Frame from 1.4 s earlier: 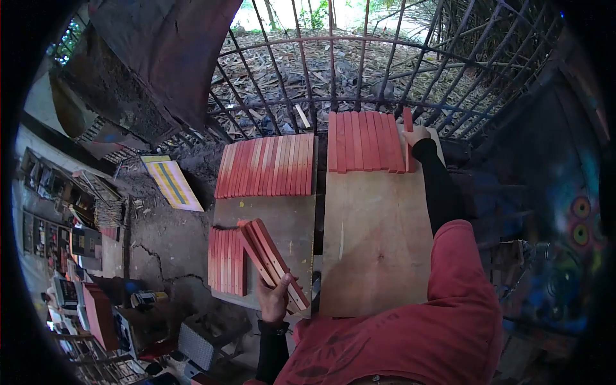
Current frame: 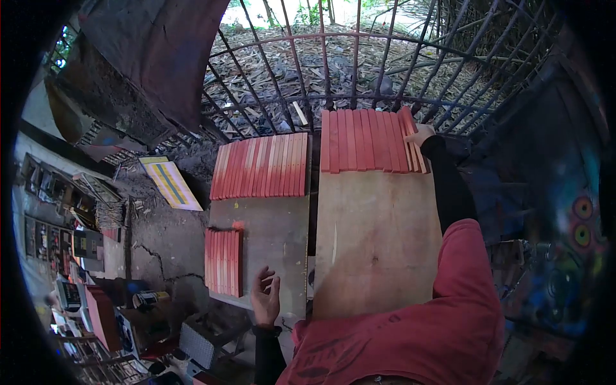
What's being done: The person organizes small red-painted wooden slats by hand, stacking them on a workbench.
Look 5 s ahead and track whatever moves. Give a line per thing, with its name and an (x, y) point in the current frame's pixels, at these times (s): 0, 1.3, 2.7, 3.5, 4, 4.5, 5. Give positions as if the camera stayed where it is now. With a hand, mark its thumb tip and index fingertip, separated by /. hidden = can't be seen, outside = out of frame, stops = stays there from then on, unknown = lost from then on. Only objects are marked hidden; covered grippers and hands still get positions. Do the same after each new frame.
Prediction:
bunch of red wooden slats: (412, 141) (403, 131) (413, 141) stops
bunch of red wooden slats: (232, 263) (232, 263) (233, 257) (238, 244) (406, 164) (435, 140) (438, 139)
left hand: (276, 279)/(267, 268) (237, 292)/(213, 289) (244, 278)/(226, 271) (265, 274)/(234, 258) (333, 284)/(304, 255) (336, 299)/(312, 274) (336, 300)/(313, 275)
right hand: (406, 138)/(411, 133) (347, 131)/(346, 124) (247, 241)/(231, 237) (234, 262)/(236, 250) (396, 159)/(399, 149) (428, 139)/(439, 130) (430, 133)/(441, 131)

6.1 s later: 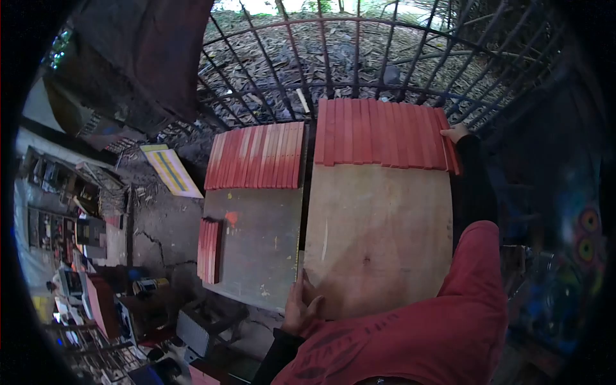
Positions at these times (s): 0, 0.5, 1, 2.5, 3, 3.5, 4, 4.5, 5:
single red wooden slat: hidden (451, 144) (457, 144) (308, 210) stops
bunch of red wooden slats: (209, 250) (209, 250) (209, 250) (215, 251) (252, 226) (370, 219) (372, 212) (379, 214) (379, 214)
left hand: (321, 300)/(300, 271) (323, 299)/(301, 270) (321, 299)/(300, 271) (221, 263)/(210, 255) (267, 278)/(231, 232) (351, 226)/(353, 209) (363, 235)/(356, 207) (360, 236)/(360, 211) (376, 240)/(380, 219)
right hand: (440, 133)/(448, 133) (440, 133)/(448, 135) (449, 131)/(453, 140) (301, 197)/(325, 195) (243, 253)/(249, 230) (363, 220)/(368, 199) (364, 214)/(370, 198) (384, 209)/(391, 199) (385, 212)/(394, 200)

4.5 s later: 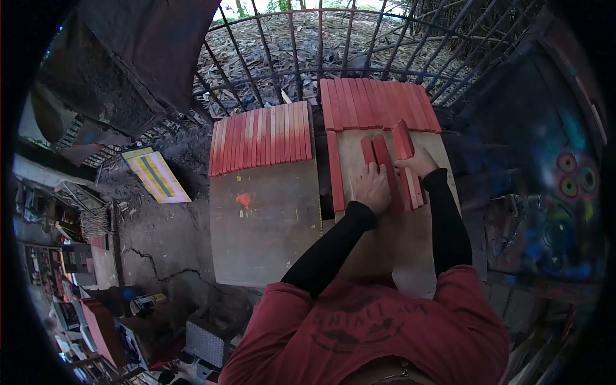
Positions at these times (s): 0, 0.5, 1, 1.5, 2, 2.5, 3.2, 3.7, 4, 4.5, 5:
bunch of red wooden slats: (394, 168) (394, 168) (384, 173) (370, 167) (371, 167) (374, 167) (345, 180) stops
bunch of red wooden slats: (304, 131) (304, 131) (304, 131) (304, 131) (304, 131) (304, 131) (304, 131) (305, 133) (306, 135) (299, 185) (295, 191)
bunch of red wooden slats: (293, 132) (293, 132) (293, 132) (293, 132) (293, 132) (293, 132) (293, 132) (293, 134) (294, 136) (285, 185) (280, 191)
left hand: (384, 187)/(380, 165) (397, 189)/(397, 171) (365, 229)/(345, 179) (365, 214)/(338, 170) (365, 213)/(334, 173) (363, 212)/(333, 173) (352, 208)/(316, 177) (289, 253)/(259, 242) (277, 265)/(250, 256) (300, 232)/(262, 219) (287, 261)/(246, 252)
right hand: (397, 163)/(400, 155) (399, 165)/(403, 156) (388, 167)/(392, 162) (377, 156)/(378, 157) (385, 155)/(391, 154) (394, 156)/(405, 154) (323, 130)/(325, 126) (275, 118)/(282, 99) (279, 122)/(281, 105) (303, 186)/(264, 165) (311, 197)/(264, 210)

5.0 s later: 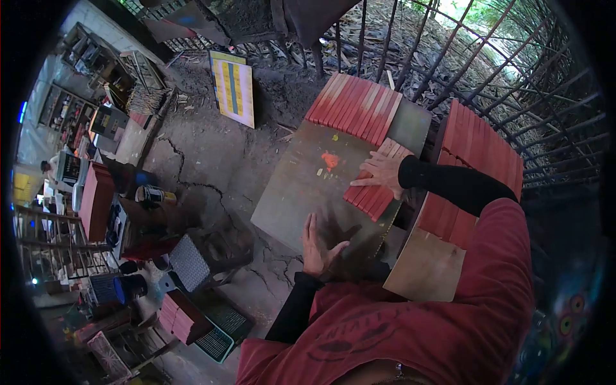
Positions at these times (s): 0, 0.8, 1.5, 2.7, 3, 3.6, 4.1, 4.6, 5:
bunch of red wooden slats: (385, 183) (461, 250) (499, 238) (488, 224) (490, 226) (489, 228) (484, 226) (484, 225) (490, 219)
bunch of red wooden slats: (372, 175) (434, 234) (440, 208) (436, 178) (436, 178) (435, 180) (437, 180) (438, 180) (445, 182)
left hand: (345, 244)/(312, 214) (439, 274)/(447, 260) (448, 246)/(450, 237) (442, 197)/(439, 192) (441, 197)/(437, 192) (441, 198)/(437, 193) (441, 199)/(437, 193) (441, 201)/(437, 194) (448, 206)/(444, 199)
right hand: (399, 198)/(352, 184) (476, 259)/(459, 235) (498, 235)/(498, 225) (492, 219)/(498, 220) (500, 216)/(503, 216) (507, 213)/(513, 212) (490, 228)/(495, 224) (489, 226)/(497, 225) (498, 225)/(504, 219)

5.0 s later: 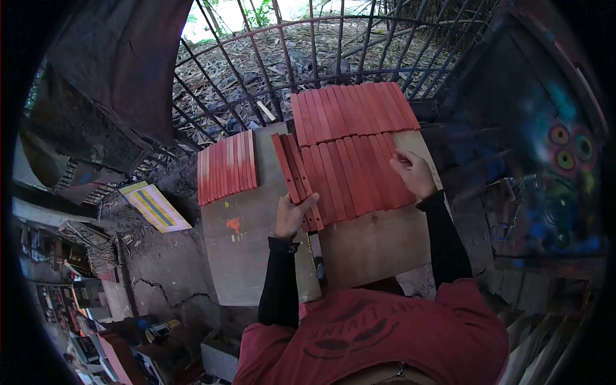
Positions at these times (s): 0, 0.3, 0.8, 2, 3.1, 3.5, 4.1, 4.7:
bunch of red wooden slats: (297, 183) (359, 193) (421, 165) (415, 165) (412, 157) stops
bunch of red wooden slats: (247, 159) (247, 159) (247, 159) (247, 159) (249, 163) (248, 168) (252, 199) (250, 199)
bunch of red wooden slats: (232, 164) (232, 164) (232, 164) (232, 164) (232, 169) (230, 174) (233, 204) (231, 203)
left hand: (318, 197)/(315, 193) (373, 222)/(374, 213) (327, 215)/(302, 197) (334, 213)/(313, 198) (241, 259)/(232, 255) (234, 243)/(222, 240) (253, 238)/(221, 231) (261, 225)/(220, 216)
right hand: (392, 165)/(397, 153) (350, 200)/(344, 189) (412, 161)/(418, 156) (417, 157)/(422, 150) (224, 153)/(227, 134) (223, 162)/(225, 143) (234, 148)/(235, 134) (233, 169)/(242, 166)

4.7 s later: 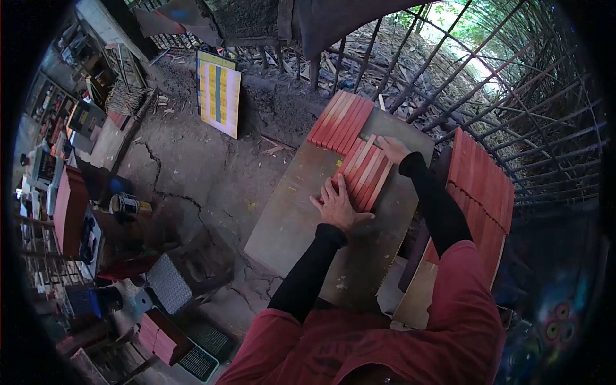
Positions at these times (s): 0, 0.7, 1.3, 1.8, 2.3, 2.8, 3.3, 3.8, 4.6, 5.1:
bunch of red wooden slats: (372, 180) (347, 229) stops
bunch of red wooden slats: (353, 169) (345, 204) (346, 204) (350, 202) (388, 259) (477, 286) (504, 276) (503, 270) (503, 272) (468, 306)
left hand: (372, 216)/(337, 174) (329, 241)/(321, 202) (341, 248)/(322, 237) (342, 260)/(323, 247) (383, 260)/(388, 222) (492, 283)/(491, 266) (468, 264)/(463, 251) (444, 257)/(439, 246) (436, 257)/(431, 247) (419, 272)/(415, 266)
right hand: (377, 140)/(379, 142) (362, 226)/(352, 189) (355, 218)/(352, 186) (357, 215)/(351, 185) (415, 266)/(389, 248) (473, 309)/(473, 293) (502, 273)/(505, 268) (500, 265)/(503, 260) (501, 266)/(504, 262) (471, 302)/(471, 295)

